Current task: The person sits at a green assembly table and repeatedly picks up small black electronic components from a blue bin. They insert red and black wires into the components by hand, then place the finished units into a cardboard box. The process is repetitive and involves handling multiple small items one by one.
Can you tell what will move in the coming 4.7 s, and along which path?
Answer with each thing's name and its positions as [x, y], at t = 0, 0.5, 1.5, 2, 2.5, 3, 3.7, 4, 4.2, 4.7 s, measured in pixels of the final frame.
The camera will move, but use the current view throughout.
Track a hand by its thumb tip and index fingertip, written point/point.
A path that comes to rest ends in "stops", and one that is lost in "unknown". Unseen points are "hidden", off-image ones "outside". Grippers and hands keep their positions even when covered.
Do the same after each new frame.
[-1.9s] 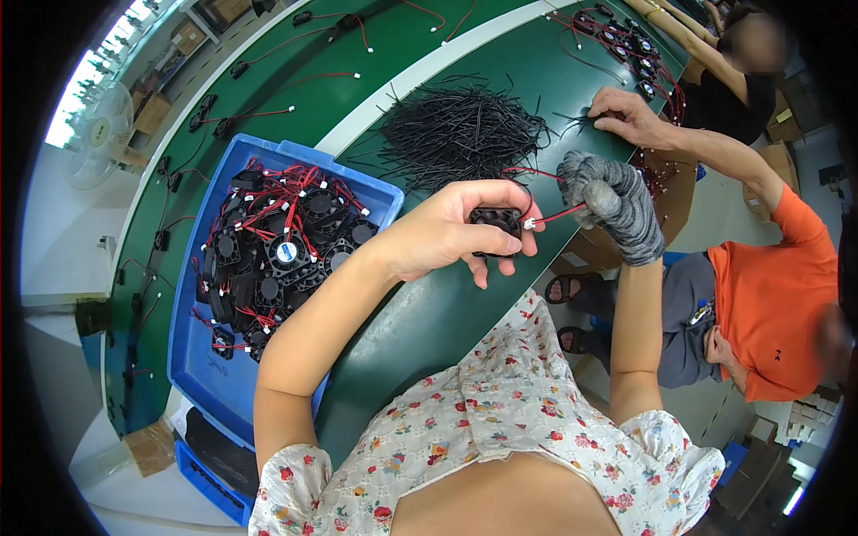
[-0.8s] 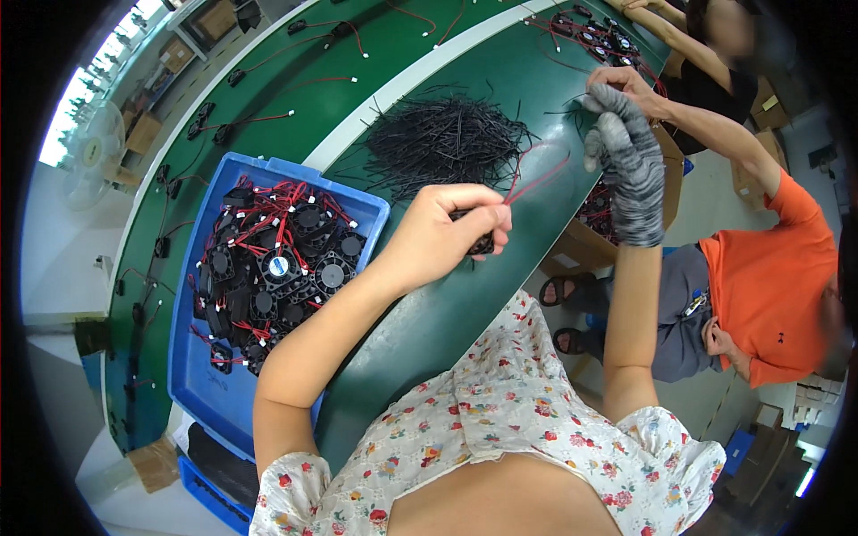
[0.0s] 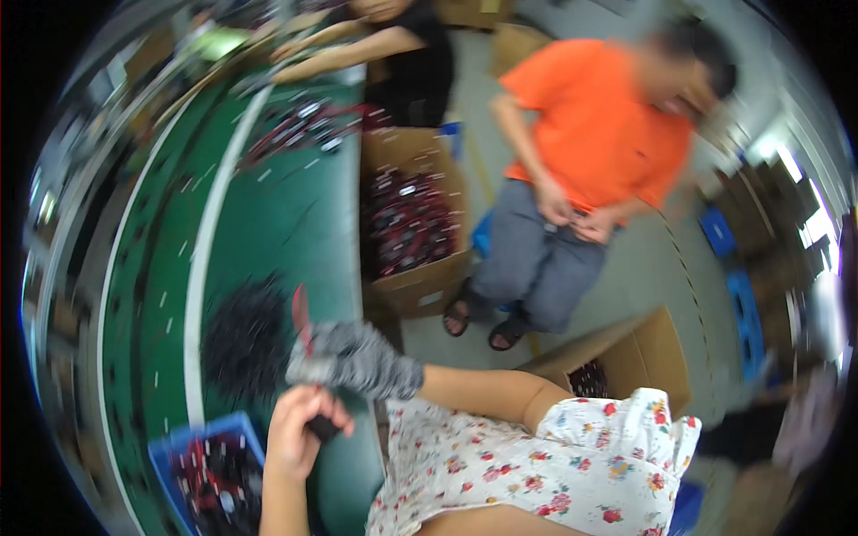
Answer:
small black fan with red and black wires: [322, 426] [345, 425] [323, 411] [333, 403] [333, 403] [335, 405] [337, 408] [337, 400] [339, 401] [322, 389]
left hand: [316, 398]/[328, 411] [339, 398]/[345, 406] [310, 388]/[317, 404] [327, 373]/[343, 382] [323, 374]/[344, 383] [324, 374]/[344, 388] [334, 372]/[349, 395] [340, 377]/[353, 394] [343, 378]/[354, 396] [321, 367]/[336, 380]
right hand: [309, 370]/[299, 366] [350, 321]/[354, 329] [316, 348]/[308, 352] [332, 309]/[319, 314] [358, 356]/[322, 353] [356, 361]/[331, 358] [349, 349]/[335, 346] [337, 346]/[344, 349] [333, 348]/[339, 351] [304, 315]/[310, 310]

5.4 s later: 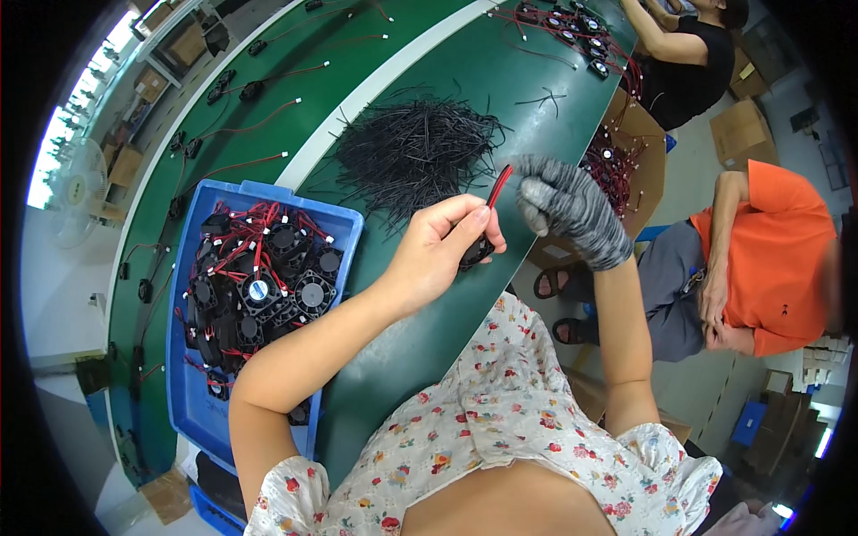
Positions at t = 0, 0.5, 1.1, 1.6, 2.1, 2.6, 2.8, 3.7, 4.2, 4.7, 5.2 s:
small black fan with red and black wires: [473, 249] [476, 259] [474, 264] [470, 268] [466, 272] [468, 263] [470, 257] [460, 236] [460, 283] [474, 259] [471, 246]
black twist tie: [505, 178] [479, 212] [485, 213] [486, 225] [496, 221] [498, 221] [499, 217] [508, 224] [501, 243] [511, 227] [514, 233]
left hand: [485, 211]/[496, 234] [491, 221]/[499, 245] [492, 224]/[496, 253] [490, 227]/[496, 250] [491, 219]/[493, 253] [489, 217]/[491, 241] [492, 219]/[496, 238] [497, 229]/[500, 219] [497, 248]/[495, 256] [498, 225]/[498, 227] [501, 236]/[503, 234]
right hand: [530, 183]/[510, 174] [518, 217]/[484, 213] [512, 217]/[498, 217] [501, 219]/[494, 219] [501, 222]/[494, 222] [512, 228]/[510, 222] [508, 231]/[507, 230] [534, 226]/[506, 256] [503, 263]/[506, 263] [538, 218]/[521, 254] [519, 234]/[515, 249]

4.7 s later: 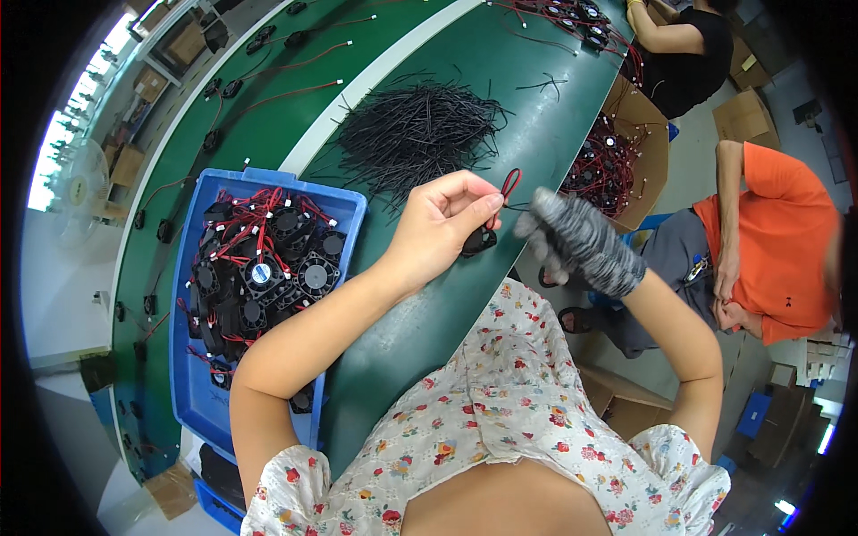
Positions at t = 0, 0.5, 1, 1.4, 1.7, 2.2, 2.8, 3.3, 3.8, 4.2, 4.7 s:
small black fan with red and black wires: [477, 239] [474, 225] [474, 261] [474, 259] [470, 268] [471, 272] [472, 254] [231, 248] [201, 259] hidden hidden
small black fan with red and black wires: hidden hidden hidden hidden hidden hidden hidden hidden [613, 48] [624, 66] [532, 219]
black twist tie: [515, 206] [517, 211] [508, 219] [512, 213] [515, 221] [518, 224] [504, 211] hidden hidden hidden hidden
left hand: [502, 204]/[501, 206] [504, 215]/[506, 212] [501, 215]/[502, 225] [501, 209]/[502, 219] [508, 215]/[508, 227] [508, 219]/[522, 239] [496, 217]/[509, 226] [238, 243]/[230, 234] [206, 253]/[196, 242] [259, 209]/[248, 183] [517, 235]/[535, 185]
right hand: [541, 196]/[525, 234] [523, 212]/[519, 228] [524, 233]/[522, 216] [522, 220]/[522, 211] [527, 223]/[524, 200] [530, 221]/[515, 206] [514, 195]/[505, 188] [555, 83]/[557, 84] [601, 57]/[609, 52] [620, 54]/[619, 60] [549, 210]/[542, 220]

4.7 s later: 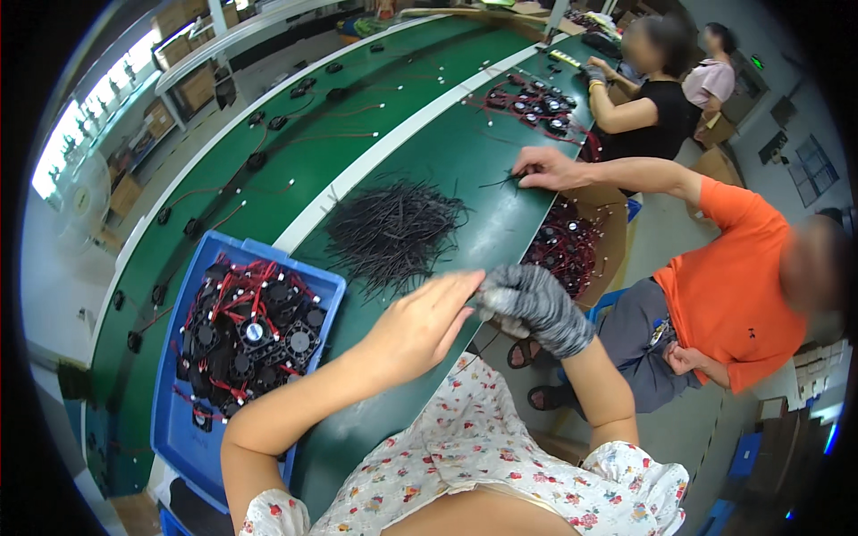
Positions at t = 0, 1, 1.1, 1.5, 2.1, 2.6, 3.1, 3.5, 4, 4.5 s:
small black fan with red and black wires: [477, 300] [449, 308] [447, 307] [450, 311] [445, 322] [444, 325] [440, 320] [441, 323] [443, 331] [443, 331]
left hand: [466, 313]/[478, 273] [461, 307]/[475, 286] [459, 305]/[474, 284] [464, 311]/[477, 292] [462, 299]/[463, 313] [457, 296]/[457, 315] [449, 285]/[453, 305] [455, 301]/[454, 320] [457, 309]/[455, 329] [458, 310]/[461, 325]
right hand: [491, 293]/[487, 301] [511, 224]/[505, 217] [508, 222]/[501, 218] [499, 221]/[493, 221] [515, 214]/[510, 213] [511, 223]/[506, 204] [467, 273]/[459, 275] [467, 280]/[463, 276] [477, 276]/[471, 257] [514, 261]/[502, 249]

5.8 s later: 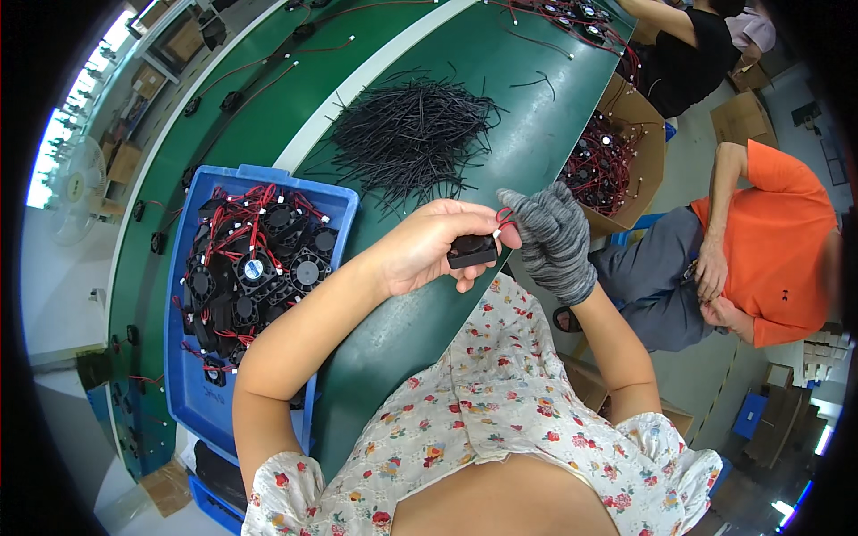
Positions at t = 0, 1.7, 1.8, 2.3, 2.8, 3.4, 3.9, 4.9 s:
small black fan with red and black wires: [472, 251] [485, 249] [486, 248] [480, 246] [474, 234] [466, 222] [461, 246] [452, 241]
black twist tie: hidden hidden hidden [552, 81] [549, 88] [482, 162] [491, 191] [483, 185]
left hand: [496, 222]/[510, 243] [508, 227]/[503, 244] [510, 226]/[506, 244] [503, 216]/[502, 234] [490, 191]/[497, 212] [483, 185]/[490, 205] [488, 198]/[494, 224] [476, 191]/[481, 224]
right hand: [512, 234]/[505, 203] [528, 186]/[519, 193] [530, 194]/[513, 180] [541, 150]/[525, 134] [558, 96]/[568, 95] [500, 178]/[482, 171] [504, 198]/[487, 181] [496, 198]/[490, 199]

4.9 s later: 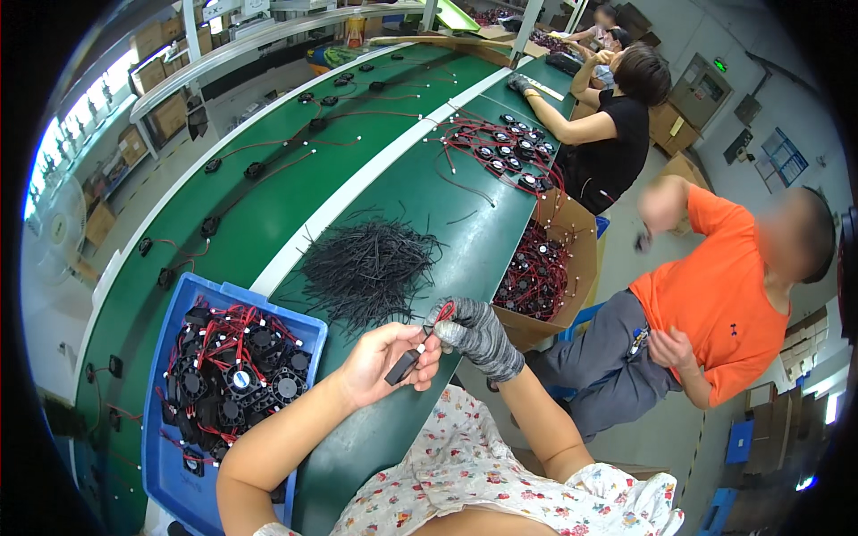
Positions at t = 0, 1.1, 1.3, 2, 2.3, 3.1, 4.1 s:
small black fan with red and black wires: [404, 366] [409, 359] [409, 357] [411, 349] [407, 347] [418, 359] [402, 335]
black twist tie: [425, 323] [432, 321] [430, 319] [427, 311] [422, 305] [436, 324] hidden
left hand: [420, 326]/[426, 352] [426, 317]/[430, 338] [425, 318]/[431, 332] [425, 313]/[428, 311] [417, 306]/[421, 301] [432, 327]/[430, 329] [423, 320]/[423, 320]
right hand: [437, 329]/[433, 330] [442, 330]/[440, 324] [444, 324]/[436, 324] [436, 317]/[436, 312] [435, 306]/[434, 304] [441, 327]/[438, 337] [439, 315]/[437, 339]

